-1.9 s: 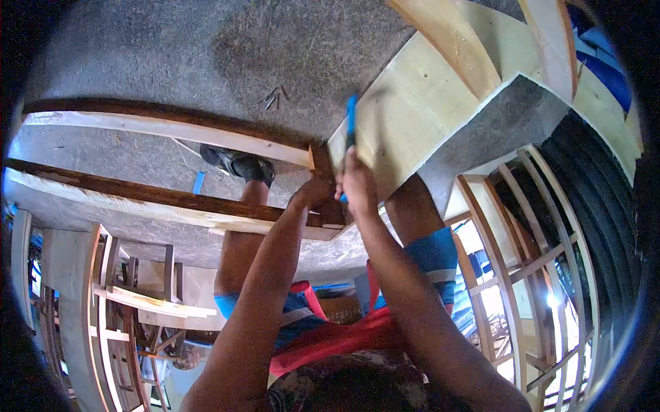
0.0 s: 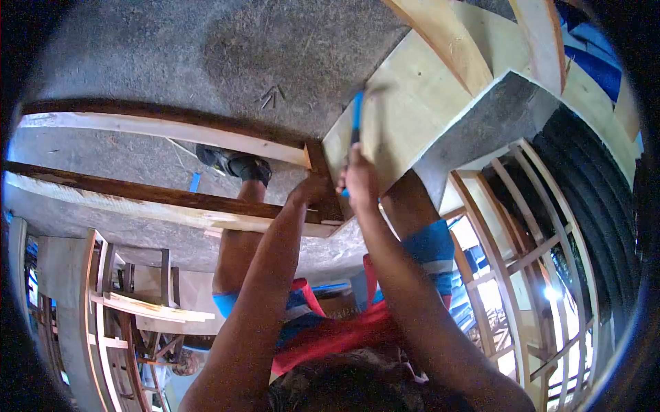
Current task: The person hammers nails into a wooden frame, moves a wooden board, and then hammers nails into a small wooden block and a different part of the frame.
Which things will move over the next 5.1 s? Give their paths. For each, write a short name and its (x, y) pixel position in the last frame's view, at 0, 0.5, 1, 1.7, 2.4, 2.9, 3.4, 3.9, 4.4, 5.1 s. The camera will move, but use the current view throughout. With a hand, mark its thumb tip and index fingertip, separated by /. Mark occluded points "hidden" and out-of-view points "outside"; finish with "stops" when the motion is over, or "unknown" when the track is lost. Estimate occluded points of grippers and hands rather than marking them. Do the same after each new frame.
blue-handled claw hammer: (356, 128) (374, 117) (325, 161) (333, 147) (354, 136) (344, 165) (410, 161) (390, 212) (350, 163) (374, 215)
dark metal nail: (271, 90) (271, 90) (271, 90) (271, 90) (271, 90) (267, 93) (298, 141) (333, 196) (317, 141) (340, 210)
left hand: (331, 183)/(333, 185) (336, 181)/(340, 183) (332, 182)/(335, 183) (327, 187)/(327, 193) (320, 170)/(315, 167) (272, 102)/(269, 98) (318, 154)/(314, 147) (331, 194)/(327, 188) (317, 141)/(315, 139) (335, 208)/(336, 204)
right hand: (353, 146)/(341, 168) (349, 148)/(348, 163) (329, 162)/(345, 170) (330, 158)/(326, 180) (341, 154)/(330, 178) (338, 199)/(338, 206) (395, 199)/(391, 206) (390, 241)/(383, 248) (346, 189)/(346, 192) (376, 243)/(370, 251)

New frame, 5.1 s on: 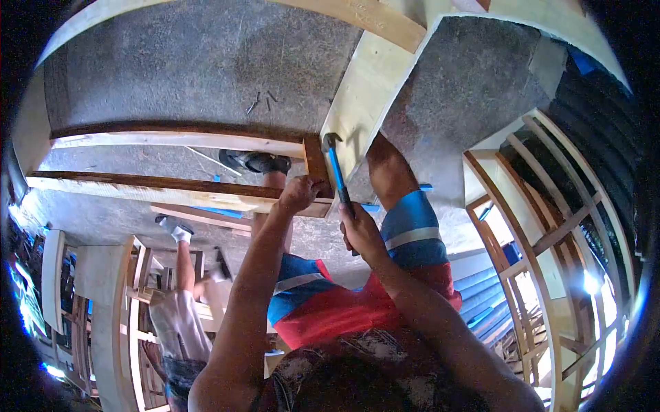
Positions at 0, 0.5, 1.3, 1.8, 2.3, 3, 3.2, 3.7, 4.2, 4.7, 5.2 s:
blue-handled claw hammer: (339, 180) (330, 141) (315, 131) (311, 127) (309, 135) (311, 127) (319, 107) (312, 129) (324, 74) (315, 135) (300, 128)
dark metal nail: (320, 184) (308, 137) (307, 132) hidden hidden hidden hidden hidden hidden hidden hidden
left hand: (320, 186)/(322, 182) (310, 137)/(309, 136) (306, 135)/(305, 134) (306, 136)/(304, 136) (317, 157)/(318, 159) (321, 165)/(323, 171) (320, 166)/(323, 173) (320, 165)/(322, 171) (321, 166)/(321, 171) (319, 168)/(318, 172) (317, 169)/(316, 171)
right hand: (342, 205)/(343, 216) (330, 158)/(330, 171) (313, 139)/(316, 156) (310, 137)/(313, 153) (308, 140)/(313, 159) (314, 129)/(311, 153) (307, 129)/(315, 146) (314, 130)/(312, 155) (314, 100)/(313, 117) (313, 134)/(321, 141) (303, 130)/(305, 150)

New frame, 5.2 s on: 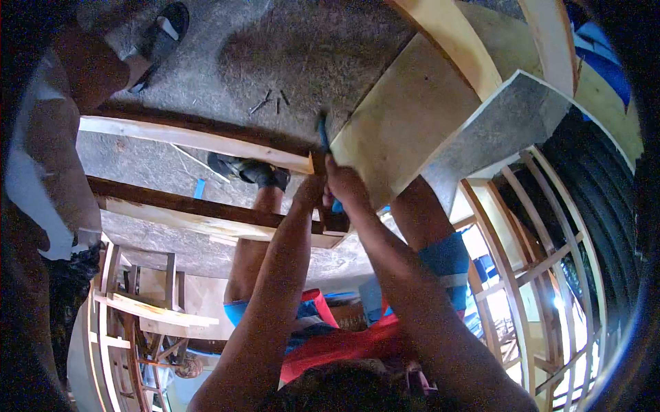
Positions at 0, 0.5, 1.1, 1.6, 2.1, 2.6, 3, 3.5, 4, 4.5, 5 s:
blue-handled claw hammer: (327, 149) (364, 116) (340, 161) (353, 173) (411, 213) (409, 227) (405, 226) (414, 231) (396, 243) (407, 241) (391, 251)
left hand: (324, 189)/(321, 190) (321, 188)/(317, 188) (312, 185)/(308, 183) (257, 110)/(259, 104) (356, 228)/(358, 224) (367, 252)/(370, 242) (355, 225)/(357, 221) (335, 216)/(336, 211) (332, 217)/(334, 214) (333, 219)/(338, 216) (329, 218)/(332, 216)
right hand: (330, 153)/(330, 177) (344, 142)/(337, 161) (331, 169)/(327, 187) (348, 232)/(354, 233) (394, 260)/(394, 257) (400, 272)/(399, 276) (399, 266)/(395, 268) (410, 255)/(393, 260) (398, 268)/(383, 278) (405, 269)/(389, 280) (393, 274)/(384, 281)

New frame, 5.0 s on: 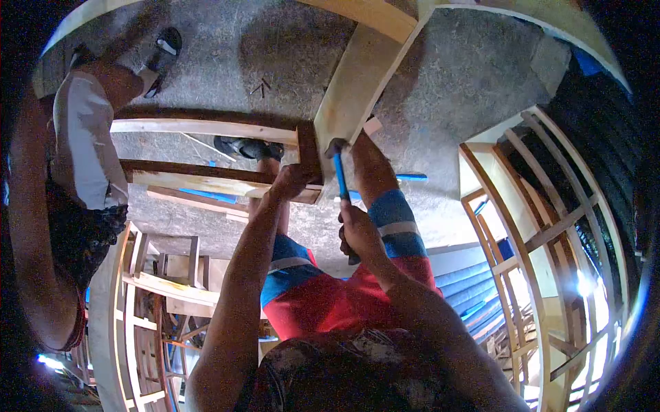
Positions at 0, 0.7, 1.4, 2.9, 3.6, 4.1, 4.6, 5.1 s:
blue-handled claw hammer: (342, 187) (336, 197) (365, 164) (450, 166) (372, 175) (360, 182) (341, 212) (385, 134)
left hand: (309, 176)/(312, 174) (306, 160)/(296, 160) (305, 147)/(299, 155) (306, 149)/(298, 154) (308, 152)/(300, 155) (304, 150)/(296, 153) (306, 152)/(298, 158) (261, 93)/(253, 88)
right hand: (343, 207)/(342, 219) (346, 206)/(342, 228) (362, 194)/(348, 214) (384, 211)/(375, 225) (373, 211)/(356, 230) (356, 211)/(345, 232) (337, 241)/(350, 239) (369, 176)/(373, 188)

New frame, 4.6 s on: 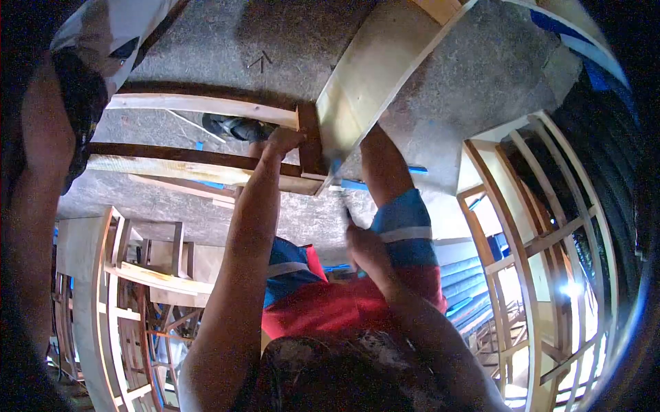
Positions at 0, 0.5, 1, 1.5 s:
blue-handled claw hammer: (344, 206) (413, 125) (392, 124) (389, 132)
left hand: (307, 136)/(297, 142) (260, 67)/(252, 61) (262, 60)/(252, 66) (276, 53)/(261, 57)
right hand: (340, 239)/(352, 237) (394, 172)/(395, 186) (385, 175)/(391, 183) (382, 181)/(386, 185)

